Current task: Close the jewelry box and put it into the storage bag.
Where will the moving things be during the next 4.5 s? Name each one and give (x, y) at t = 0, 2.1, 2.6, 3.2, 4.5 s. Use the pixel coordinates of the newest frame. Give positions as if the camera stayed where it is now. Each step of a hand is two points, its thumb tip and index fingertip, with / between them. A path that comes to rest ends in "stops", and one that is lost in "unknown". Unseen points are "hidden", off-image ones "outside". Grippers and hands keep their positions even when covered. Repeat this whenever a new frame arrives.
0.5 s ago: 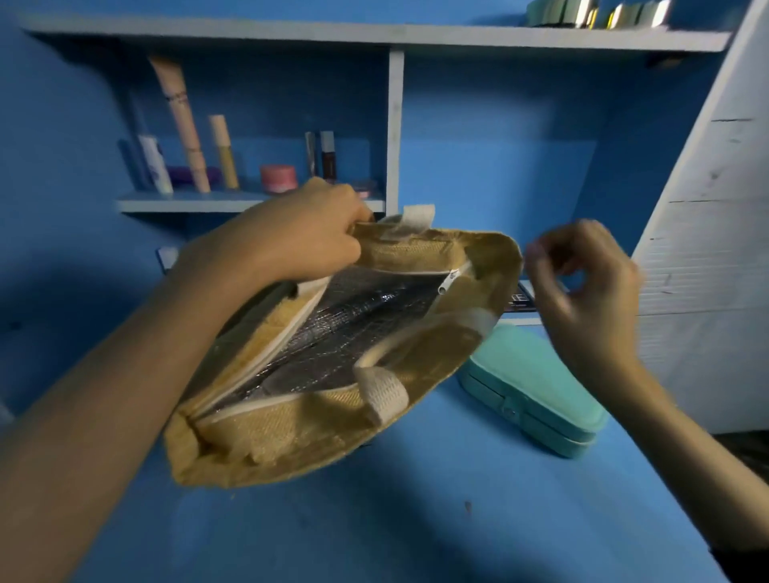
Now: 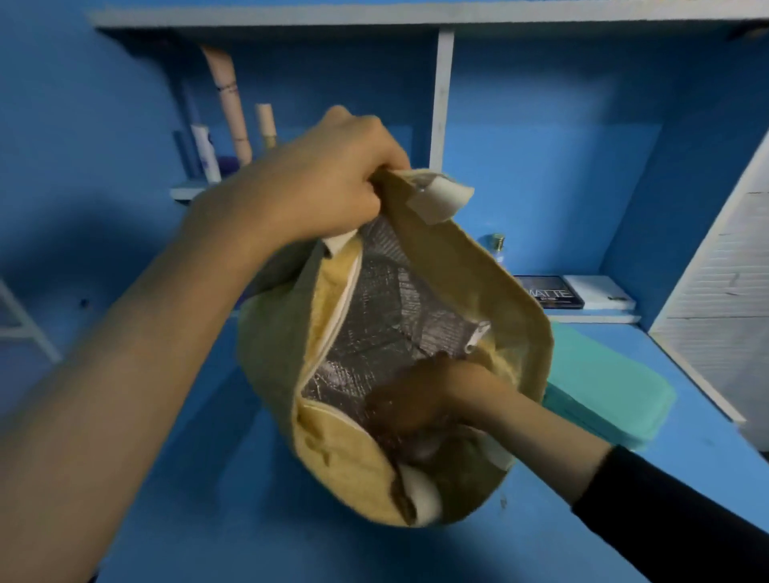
tan insulated tote bag: (396, 349) (347, 341) (398, 348) (395, 340) (416, 284)
teal jewelry box: (597, 387) (478, 342) (350, 348) (360, 355) hidden
left hand: (347, 176)/(398, 187) (367, 182)/(366, 197) (377, 190)/(369, 215) (367, 160)/(362, 179) (516, 206)/(502, 211)
right hand: (364, 418)/(359, 387) (470, 263)/(449, 286) (357, 299)/(402, 323) (476, 314)/(487, 239) (606, 179)/(590, 209)

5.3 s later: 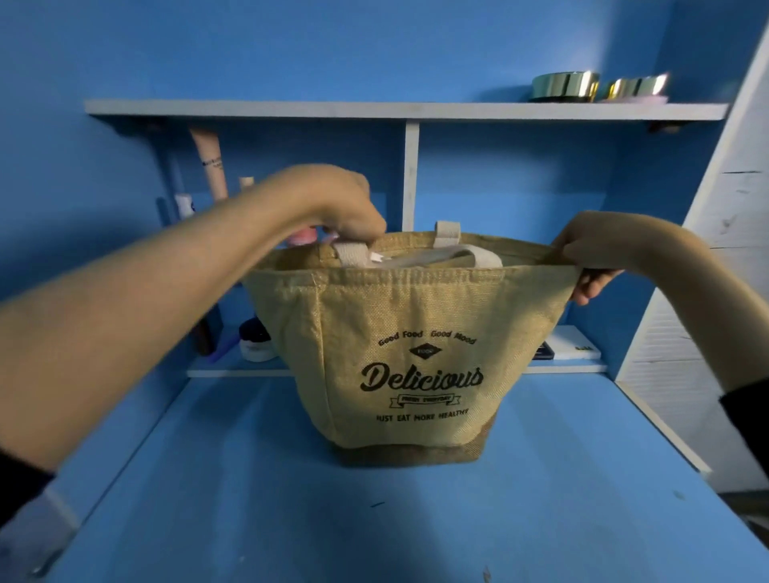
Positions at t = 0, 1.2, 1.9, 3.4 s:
tan insulated tote bag: (411, 349) (448, 357) (637, 396) (689, 407)
left hand: (366, 246)/(352, 248) (320, 283)/(303, 274) (579, 432)/(539, 397) (593, 448)/(574, 387)
right hand: (559, 263)/(551, 285) (572, 294)/(577, 279) outside outside

